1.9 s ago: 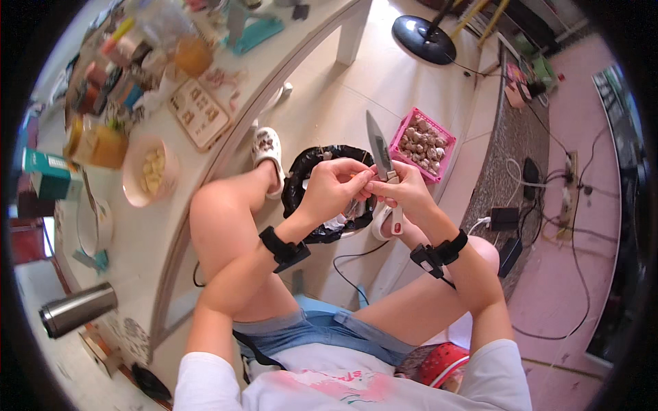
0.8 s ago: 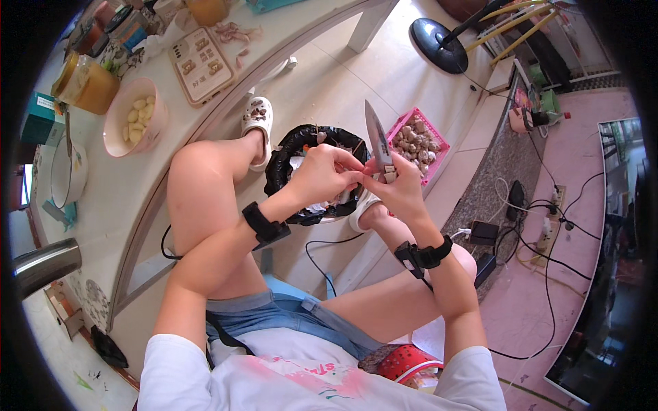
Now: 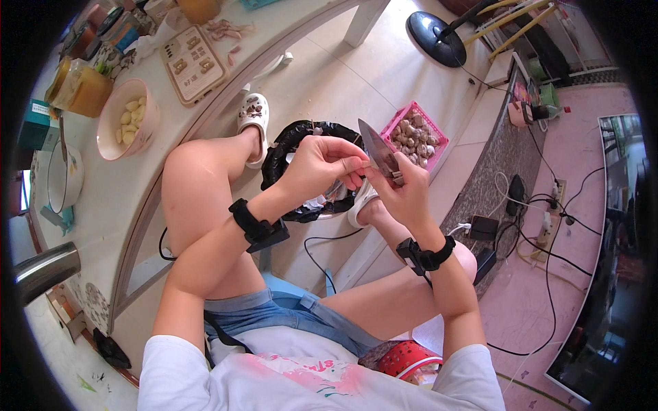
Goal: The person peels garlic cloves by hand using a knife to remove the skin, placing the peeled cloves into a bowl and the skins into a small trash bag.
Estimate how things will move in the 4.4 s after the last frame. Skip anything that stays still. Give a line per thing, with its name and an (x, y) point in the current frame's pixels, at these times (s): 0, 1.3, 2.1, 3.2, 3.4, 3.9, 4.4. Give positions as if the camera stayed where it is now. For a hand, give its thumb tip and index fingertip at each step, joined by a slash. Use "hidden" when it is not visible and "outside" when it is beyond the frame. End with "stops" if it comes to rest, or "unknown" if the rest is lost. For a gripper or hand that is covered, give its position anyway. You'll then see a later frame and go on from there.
left hand: (361, 161)/(366, 161) (362, 170)/(363, 176) (357, 159)/(363, 160) (365, 167)/(367, 162) stops
right hand: (368, 168)/(385, 172) (367, 178)/(383, 184) (369, 168)/(367, 165) (373, 167)/(381, 169) (375, 167)/(381, 168) (372, 168)/(377, 170) (375, 167)/(389, 171)

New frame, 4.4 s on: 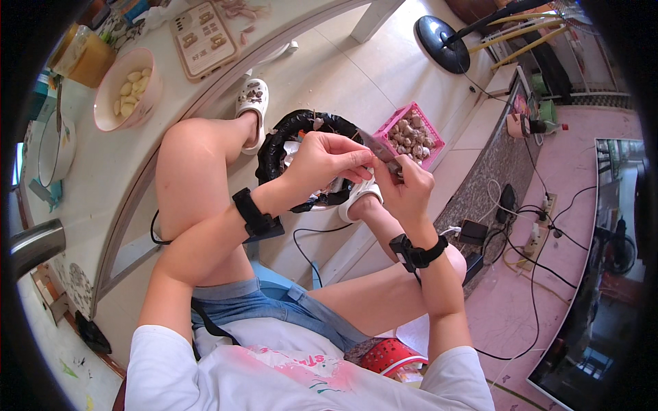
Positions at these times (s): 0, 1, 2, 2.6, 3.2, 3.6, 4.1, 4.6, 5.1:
paring knife with white handle: (391, 162) (387, 169) (374, 164) (390, 158) (389, 161) (386, 157) (382, 161) (392, 155) (386, 156)
garlic clove: (371, 157) (368, 167) (350, 132) (365, 151) (365, 156) (363, 155) (361, 158) (372, 157) (367, 154)
left hand: (367, 154)/(372, 155) (368, 167)/(373, 171) (345, 133)/(355, 131) (354, 152)/(362, 144) (358, 159)/(364, 152) (360, 159)/(364, 154) (358, 156)/(363, 150) (364, 153)/(377, 152) (363, 155)/(372, 148)
right hand: (377, 161)/(390, 167) (372, 170)/(390, 179) (361, 176)/(369, 179) (372, 159)/(378, 154) (369, 160)/(376, 155) (366, 158)/(377, 158) (366, 164)/(365, 159) (375, 162)/(369, 158) (370, 164)/(366, 165)

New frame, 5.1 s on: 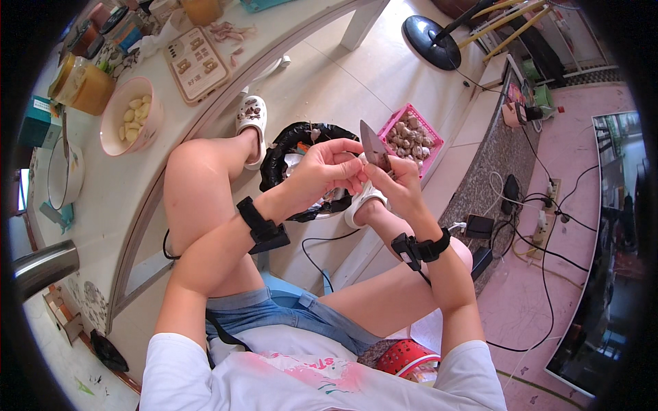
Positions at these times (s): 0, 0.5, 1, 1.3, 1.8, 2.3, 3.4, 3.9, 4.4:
paring knife with white handle: (380, 159) (364, 173) (380, 158) (374, 161) (388, 150) (388, 156) (385, 161) stops
garlic clove: (362, 159) (342, 152) (358, 154) (354, 158) (351, 146) (361, 153) (363, 156) stops
left hand: (357, 160)/(366, 152) (344, 146)/(352, 143) (353, 148)/(364, 156) (350, 150)/(358, 156) (353, 151)/(363, 139) (355, 156)/(369, 151) stops
right hand: (366, 169)/(362, 170) (355, 183)/(358, 184) (367, 165)/(364, 162) (360, 168)/(358, 167) (372, 159)/(371, 154) (372, 161)/(377, 158) (366, 165)/(378, 163) (364, 165)/(384, 167) (364, 165)/(387, 168)

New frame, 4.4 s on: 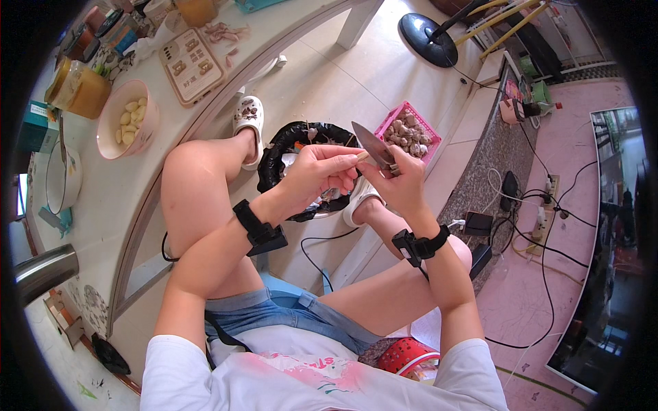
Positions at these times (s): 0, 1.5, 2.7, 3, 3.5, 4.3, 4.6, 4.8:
paring knife with white handle: (387, 160) (385, 157) (374, 155) (375, 154) (386, 151) stops
garlic clove: (362, 156) (357, 164) (360, 168) (361, 171) (377, 155) (370, 156) (369, 158) (364, 163)
left hand: (351, 156)/(365, 153) (349, 164)/(347, 171) (356, 169)/(357, 172) (355, 173)/(357, 174) (349, 173)/(344, 169) (341, 160)/(344, 156) (346, 155)/(350, 149) (358, 163)/(362, 164)
right hand: (361, 164)/(384, 166) (365, 164)/(369, 160) (364, 162)/(364, 162) (366, 162)/(364, 163) (382, 146)/(378, 153) (375, 156)/(370, 154) (376, 157)/(372, 150) (368, 159)/(367, 152)

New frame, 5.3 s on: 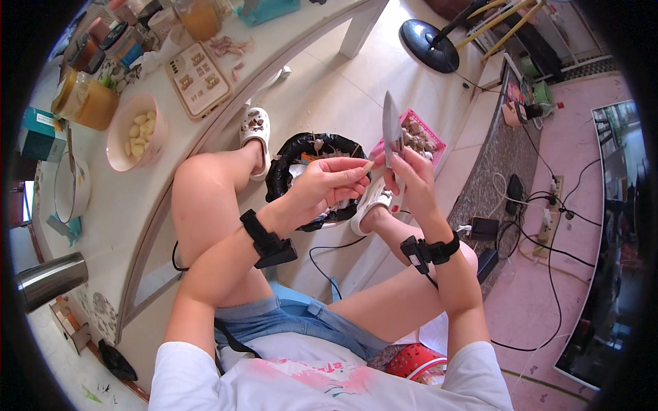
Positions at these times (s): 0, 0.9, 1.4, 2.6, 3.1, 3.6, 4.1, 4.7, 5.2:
paring knife with white handle: (393, 148) (386, 171) (386, 171) (385, 173) (372, 171) (357, 192) (386, 166) (391, 166) (385, 158)
garlic clove: (368, 165) (367, 171) (367, 171) (364, 175) (359, 175) (355, 160) (366, 166) stops
left hand: (357, 169)/(367, 165) (357, 173)/(367, 169) (358, 173)/(367, 170) (357, 176)/(364, 174) (354, 175)/(362, 174) (346, 163)/(354, 161) (356, 166)/(361, 162) (356, 173)/(362, 169) (357, 175)/(358, 176)
right hand: (389, 159)/(380, 161) (369, 178)/(389, 179) (368, 177)/(389, 179) (367, 181)/(382, 180) (365, 179)/(365, 189) (354, 203)/(361, 208) (368, 181)/(367, 171) (369, 170)/(368, 166) (371, 167)/(367, 165)

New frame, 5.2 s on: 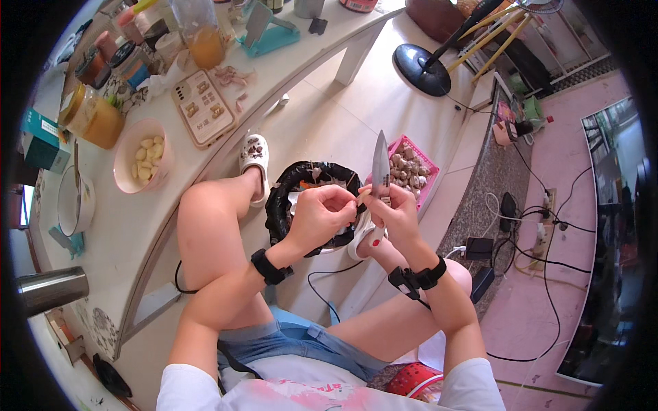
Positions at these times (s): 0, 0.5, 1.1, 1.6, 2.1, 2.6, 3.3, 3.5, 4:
left hand: (354, 204)/(355, 204) (353, 203)/(357, 204) (358, 205)/(357, 202) (354, 210)/(352, 209) (355, 208)/(351, 207) (360, 197)/(366, 192) (357, 200)/(362, 199) stops

